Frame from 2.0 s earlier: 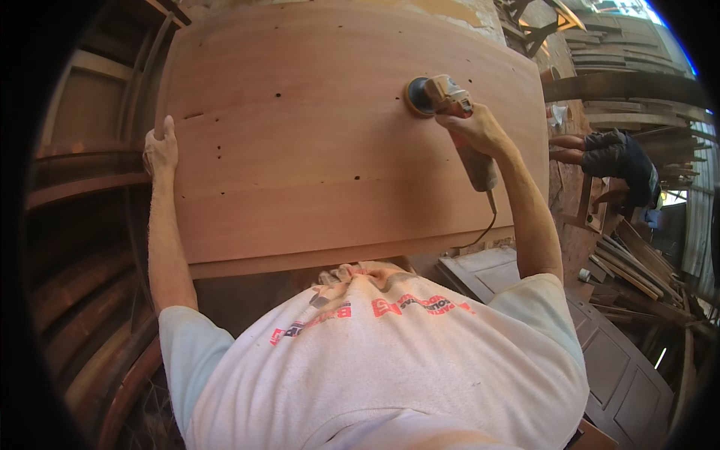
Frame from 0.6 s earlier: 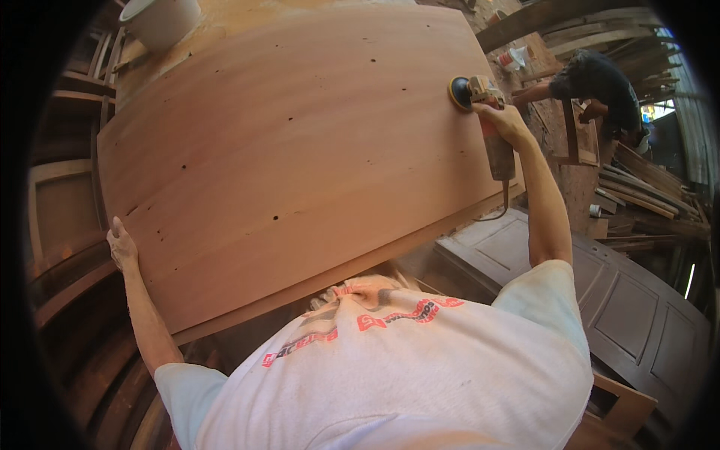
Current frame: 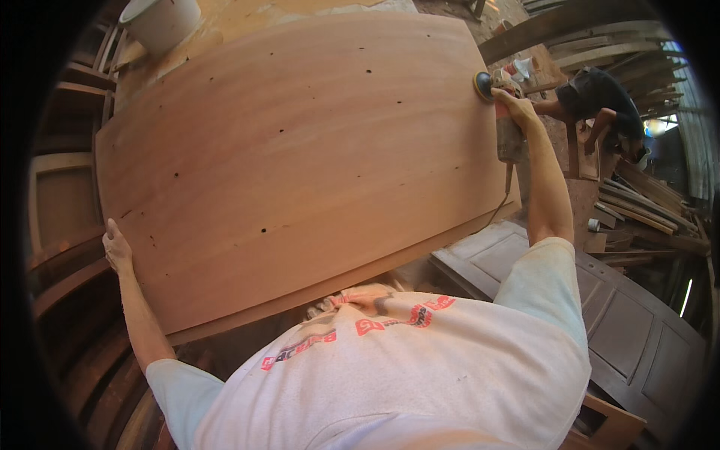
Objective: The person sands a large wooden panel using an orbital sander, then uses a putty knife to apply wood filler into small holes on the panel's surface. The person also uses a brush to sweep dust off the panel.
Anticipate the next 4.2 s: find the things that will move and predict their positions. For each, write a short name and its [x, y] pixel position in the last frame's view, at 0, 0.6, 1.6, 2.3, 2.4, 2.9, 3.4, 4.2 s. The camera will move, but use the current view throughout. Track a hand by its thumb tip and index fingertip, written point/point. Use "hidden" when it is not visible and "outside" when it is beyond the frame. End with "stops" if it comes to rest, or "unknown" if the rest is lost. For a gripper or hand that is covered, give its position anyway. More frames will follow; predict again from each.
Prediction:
orange and gray power sander: [506, 110] [480, 106] [455, 111] [501, 140] [469, 145] [503, 134] [327, 139] [366, 215]
large wooden panel: [302, 161] [302, 161] [302, 161] [302, 161] [302, 161] [302, 161] [300, 150] [288, 174]
left hand: [110, 219]/[110, 231] [106, 226]/[108, 242] [107, 233]/[110, 249] [107, 225]/[110, 240] [108, 227]/[111, 242] [109, 225]/[112, 241] [111, 217]/[122, 221] [125, 250]/[133, 249]
right hand: [490, 90]/[497, 100] [464, 88]/[471, 95] [438, 106]/[448, 109] [492, 120]/[492, 129] [452, 134]/[460, 139] [493, 116]/[499, 126] [297, 134]/[318, 131] [349, 196]/[378, 187]

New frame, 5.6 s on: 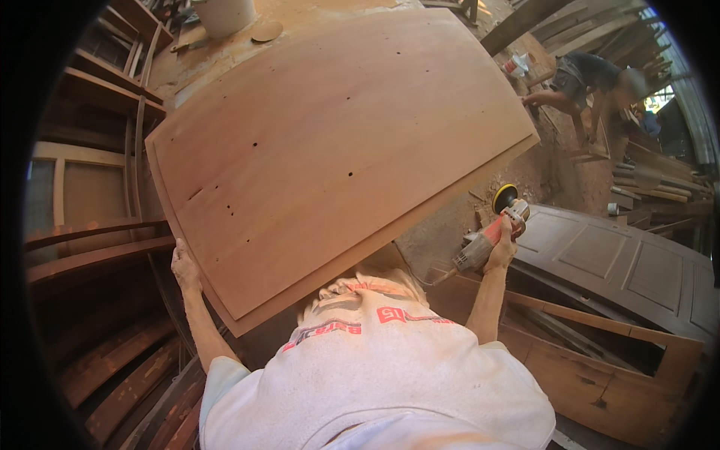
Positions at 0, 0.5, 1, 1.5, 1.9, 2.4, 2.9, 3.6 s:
orange and gray power sander: [495, 231] [521, 149] [512, 124] [512, 162] [517, 238] [524, 246] [524, 246] [479, 316]
large wooden panel: [343, 135] [343, 139] [328, 113] [318, 110] [339, 116] [352, 131] [354, 128] [374, 87]
left hand: [178, 239]/[186, 240] [202, 282]/[207, 284] [225, 271]/[227, 275] [223, 272]/[227, 270] [258, 274]/[268, 274] [326, 297]/[335, 288] [215, 261]/[190, 272] [208, 279]/[193, 273]
right hand: [507, 218]/[502, 214] [530, 133]/[525, 134] [519, 108]/[512, 101] [519, 149]/[512, 141] [523, 223]/[520, 215] [533, 234]/[528, 226] [530, 236]/[528, 229] [491, 310]/[495, 292]

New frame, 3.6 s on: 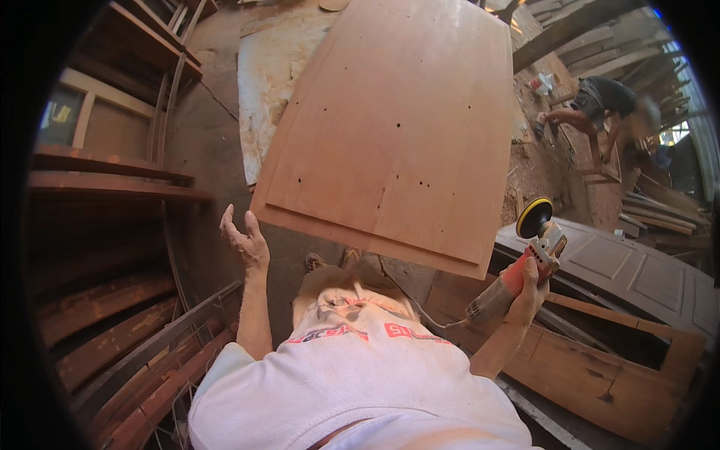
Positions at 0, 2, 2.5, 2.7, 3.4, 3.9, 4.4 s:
orange and gray power sander: [519, 270] [237, 214] [254, 188] [224, 187] [183, 79] [171, 75] [174, 113]
putty knife: hidden [255, 1] outside outside outside outside outside
left hand: [249, 213]/[231, 206] [254, 8]/[256, 5] outside outside outside outside [281, 4]/outside
right hand: [532, 260]/[531, 251] [238, 200]/[266, 217] [250, 179]/[284, 204] [224, 167]/[254, 198] [187, 55]/[200, 83] [168, 58]/[178, 83] [173, 99]/[185, 126]

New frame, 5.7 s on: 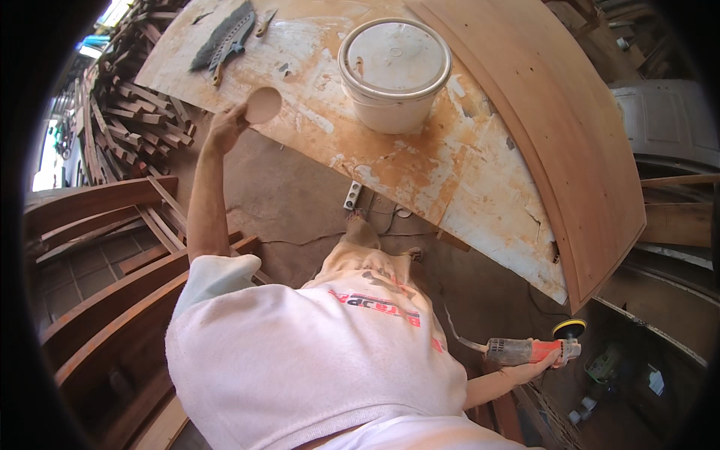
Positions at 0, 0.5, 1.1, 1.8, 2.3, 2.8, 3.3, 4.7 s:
orange and gray power sander: [540, 351] [534, 337] [513, 354] [515, 373] [513, 371] [503, 365] [498, 354] [413, 283]
large wooden panel: [562, 124] [562, 124] [562, 124] [550, 124] [535, 144] [553, 128] [522, 135] [483, 183]
round sandpaper disc: [262, 106] [236, 67] stops
white lidded plastic bucket: [394, 74] [394, 74] [328, 25] [253, 10] [253, 10] [253, 10] [253, 10] hidden
left hand: [242, 103]/[249, 106] [449, 165]/[453, 148] [379, 49]/[370, 39] [428, 17]/[415, 0] [422, 6]/[402, 4] [428, 17]/[406, 9] [379, 61]/[359, 59] [363, 280]/[364, 276]
right hand: [559, 350]/[557, 343] [555, 340]/[551, 330] [535, 358]/[532, 348] [533, 381]/[527, 375] [534, 371]/[526, 369] [524, 363]/[518, 361] [518, 356]/[510, 354] [394, 288]/[418, 284]

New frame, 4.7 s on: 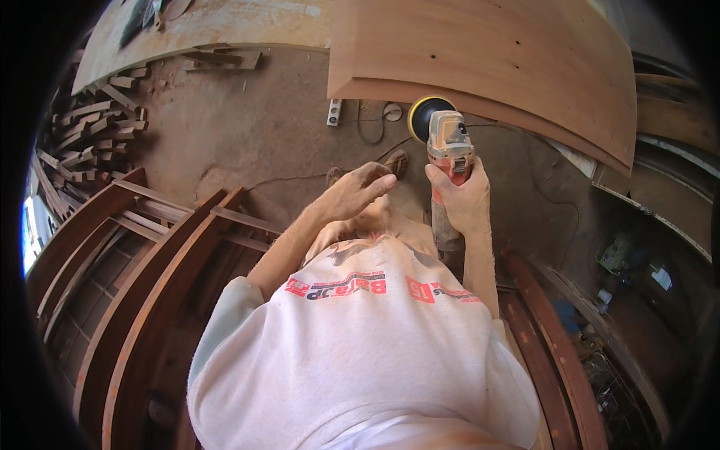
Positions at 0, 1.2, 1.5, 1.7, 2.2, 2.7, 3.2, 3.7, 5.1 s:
orange and gray power sander: [449, 160] [375, 135] [491, 155] [521, 166] [388, 132] [522, 152] [455, 144] [461, 139] [481, 141]
left hand: [386, 172]/[382, 172] [391, 158]/[405, 153] [499, 176]/[503, 174] [527, 188]/[528, 186] [403, 151]/[420, 146] [533, 177]/[532, 176] [470, 171]/[474, 165] [475, 160]/[481, 154] [494, 162]/[499, 156]
right hand: [429, 168]/[452, 162] [367, 156]/[403, 143] [472, 159]/[495, 156] [507, 164]/[518, 161] [380, 156]/[413, 137] [509, 160]/[523, 156] [444, 164]/[469, 153] [453, 163]/[476, 148] [483, 170]/[498, 150]

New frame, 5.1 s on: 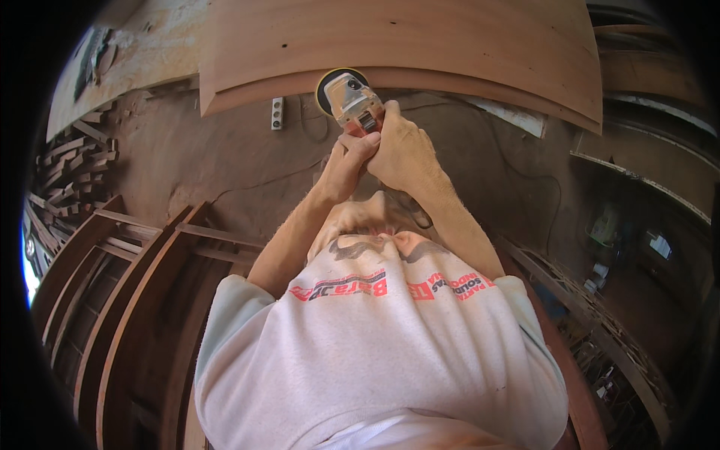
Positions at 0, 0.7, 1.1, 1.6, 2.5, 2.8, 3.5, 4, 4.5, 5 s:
orange and gray power sander: [360, 116] [538, 144] [397, 121] [461, 121] [533, 137] [502, 130] [480, 125] [569, 146] [554, 143] [583, 154]
left hand: [376, 136]/[392, 129] [543, 165]/[539, 169] [416, 140]/[424, 129] [474, 142]/[483, 135] [539, 158]/[540, 158] [524, 148]/[527, 161] [496, 147]/[501, 143] [577, 162]/[576, 168] [566, 160]/[563, 153] [589, 171]/[586, 169]
right hand: [366, 148]/[389, 122] [525, 150]/[538, 148] [402, 149]/[420, 125] [458, 143]/[479, 129] [525, 151]/[537, 144] [506, 153]/[523, 143] [476, 150]/[495, 135] [561, 157]/[570, 152] [553, 159]/[561, 150] [581, 167]/[586, 161]

